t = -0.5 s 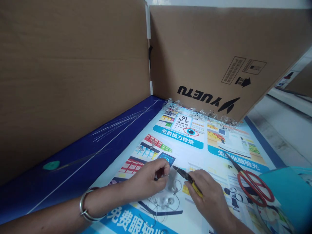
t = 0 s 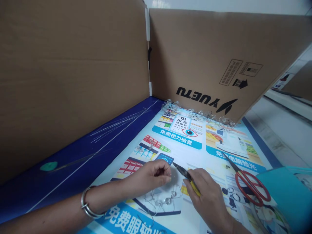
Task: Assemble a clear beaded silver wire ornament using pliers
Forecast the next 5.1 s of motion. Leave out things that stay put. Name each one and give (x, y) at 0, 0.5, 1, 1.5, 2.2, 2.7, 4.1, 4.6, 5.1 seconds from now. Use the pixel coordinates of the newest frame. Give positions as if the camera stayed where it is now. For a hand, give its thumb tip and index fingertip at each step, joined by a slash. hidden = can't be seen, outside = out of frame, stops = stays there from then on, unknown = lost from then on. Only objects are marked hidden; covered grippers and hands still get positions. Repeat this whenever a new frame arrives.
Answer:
yellow-handled needle-nose pliers: (187, 175) (186, 179) (187, 183) (189, 178) (188, 179) (185, 183) stops
clear beaded silver wire ornament: (163, 192) (164, 198) (157, 200) (161, 198) stops
left hand: (171, 179)/(168, 179) (171, 177)/(168, 183) (169, 181)/(164, 185) (170, 174)/(167, 180) (170, 174)/(166, 181) (169, 174)/(166, 180) (162, 183)/(167, 184) (162, 182)/(167, 184) (164, 184)/(167, 184)
right hand: (188, 181)/(188, 171) (187, 185)/(186, 176) (189, 189)/(185, 183) (190, 183)/(188, 176) (190, 184)/(187, 177) (189, 188)/(185, 179) (186, 189)/(183, 182) stops

